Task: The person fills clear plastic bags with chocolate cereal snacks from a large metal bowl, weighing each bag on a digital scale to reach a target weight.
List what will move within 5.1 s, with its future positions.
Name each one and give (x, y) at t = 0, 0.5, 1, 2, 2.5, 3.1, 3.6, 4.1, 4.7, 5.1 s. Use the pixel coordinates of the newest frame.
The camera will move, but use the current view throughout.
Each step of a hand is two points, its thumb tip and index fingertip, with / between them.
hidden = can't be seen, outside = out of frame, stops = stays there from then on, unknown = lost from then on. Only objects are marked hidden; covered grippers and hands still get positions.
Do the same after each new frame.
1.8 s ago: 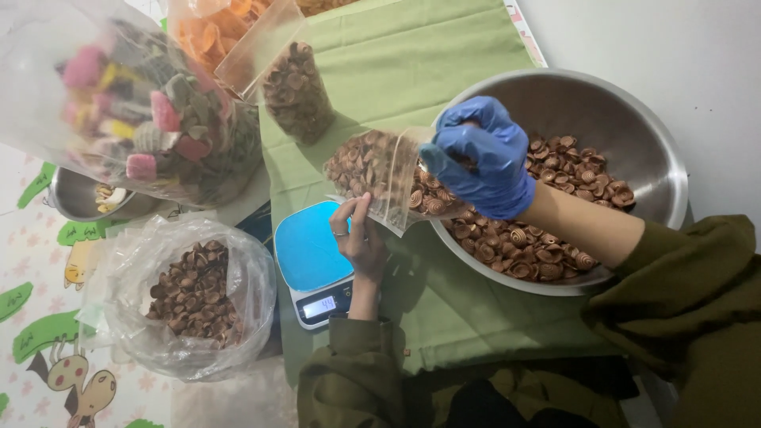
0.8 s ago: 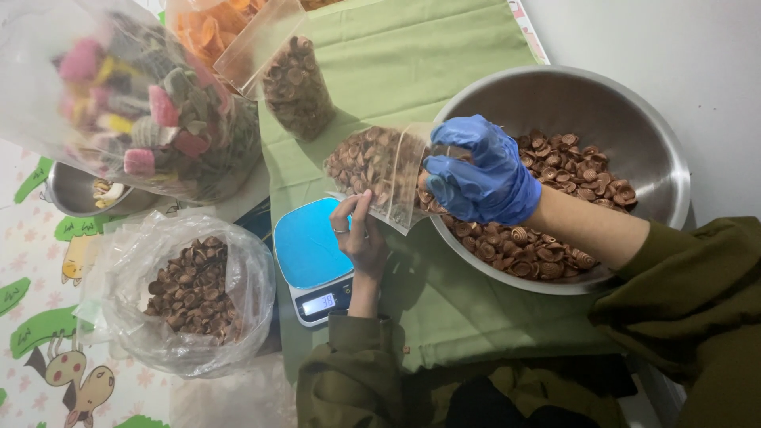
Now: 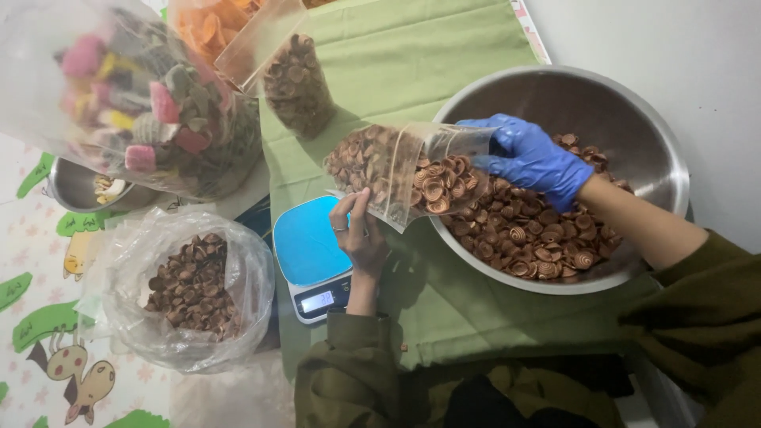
clear zip bag of chocolate cereal: (404, 170) (397, 162) (307, 179) (281, 233) (279, 244) (279, 244) (279, 244) (279, 244) (279, 244) (269, 215)
left hand: (361, 205)/(367, 191) (366, 190)/(371, 175) (212, 170)/(218, 153) (255, 289)/(229, 265) (287, 302)/(265, 291) (287, 307)/(273, 292) (287, 311)/(275, 296) (289, 311)/(284, 296) (292, 301)/(283, 284) (282, 287)/(264, 262)
right hand: (471, 168)/(467, 138) (448, 131)/(442, 125) (352, 112)/(375, 136) (347, 231)/(345, 208) (378, 305)/(380, 294) (414, 351)/(410, 341) (493, 261)/(492, 247) (472, 275)/(473, 275) (382, 288)/(375, 267) (347, 222)/(334, 208)

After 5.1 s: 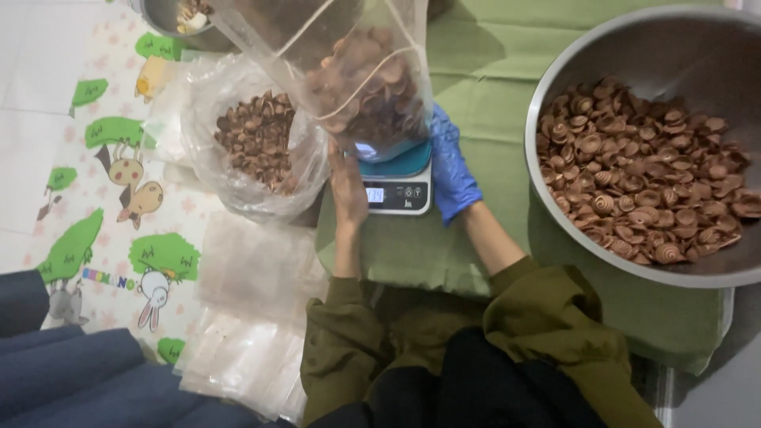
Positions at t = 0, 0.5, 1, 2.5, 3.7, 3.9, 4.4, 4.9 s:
clear zip bag of chocolate cereal: (363, 77) (419, 73) (419, 65) (431, 62) stops
handful of chocolate cereal: hidden hidden hidden (596, 132) (633, 119) (628, 124) (635, 126) (645, 126)
left hand: (347, 158)/(335, 131) (398, 145)/(368, 113) (416, 154)/(378, 121) (380, 134)/(362, 104) (374, 137)/(362, 107) (366, 135)/(359, 107) (355, 129)/(364, 117) (361, 132)/(369, 123)
right hand: (430, 119)/(420, 102) (480, 130)/(486, 115) (468, 146)/(473, 125) (578, 157)/(578, 123) (643, 58)/(617, 90) (637, 67)/(617, 93) (640, 69)/(635, 88) (657, 67)/(652, 100)

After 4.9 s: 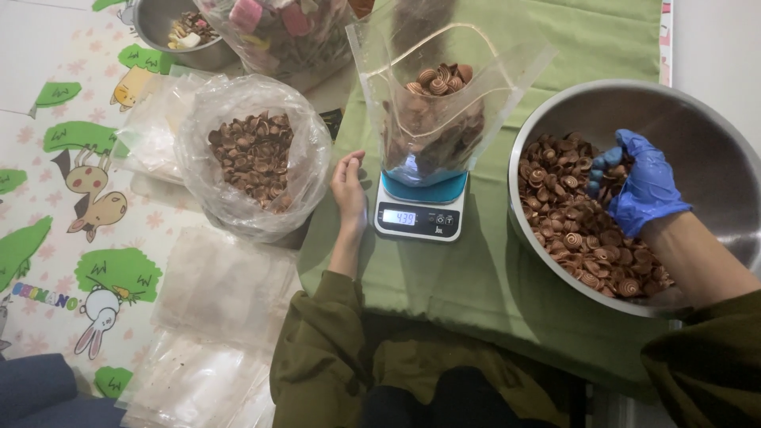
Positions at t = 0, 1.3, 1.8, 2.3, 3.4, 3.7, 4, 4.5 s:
handful of chocolate cereal: (611, 178) (620, 165) hidden hidden hidden hidden hidden hidden
handful of chocolate cereal: hidden hidden hidden hidden hidden hidden (553, 190) (605, 186)

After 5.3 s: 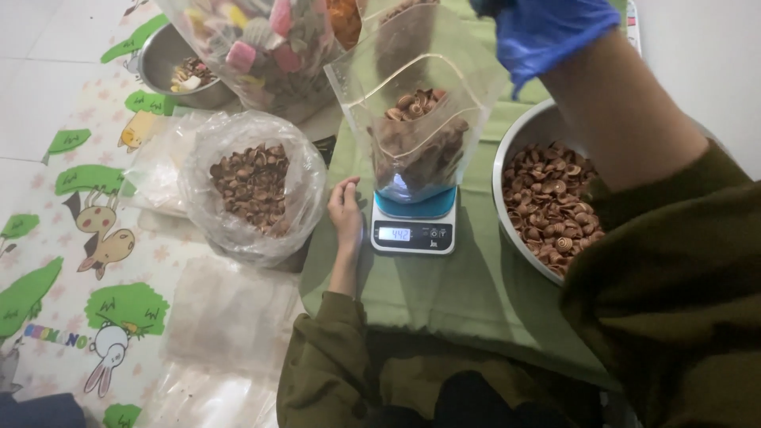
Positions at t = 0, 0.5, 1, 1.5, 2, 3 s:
clear zip bag of chocolate cereal: (416, 125) (416, 125) (416, 125) (416, 125) (416, 125) (441, 221)
left hand: (350, 184)/(355, 178) (350, 185)/(356, 178) (352, 188)/(357, 180) (349, 191)/(356, 183) (392, 213)/(349, 149) (423, 235)/(405, 196)

